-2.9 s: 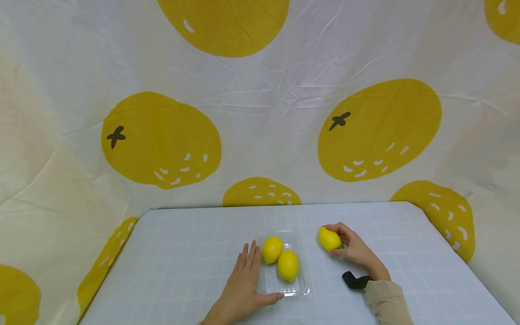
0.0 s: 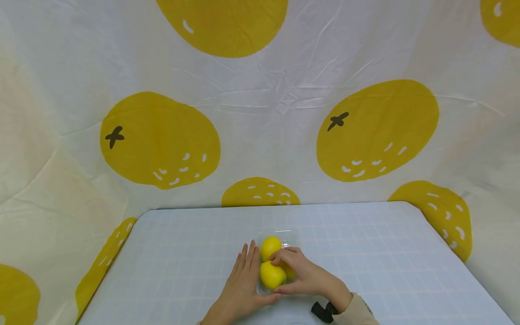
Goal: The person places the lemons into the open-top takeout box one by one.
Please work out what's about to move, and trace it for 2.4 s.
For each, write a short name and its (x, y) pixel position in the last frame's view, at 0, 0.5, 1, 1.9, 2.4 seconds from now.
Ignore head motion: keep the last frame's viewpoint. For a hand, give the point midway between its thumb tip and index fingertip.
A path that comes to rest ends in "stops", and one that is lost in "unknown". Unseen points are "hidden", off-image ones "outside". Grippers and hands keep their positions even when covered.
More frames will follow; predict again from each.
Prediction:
right hand: (273, 283) (274, 281) (274, 285) (272, 286) (284, 261)

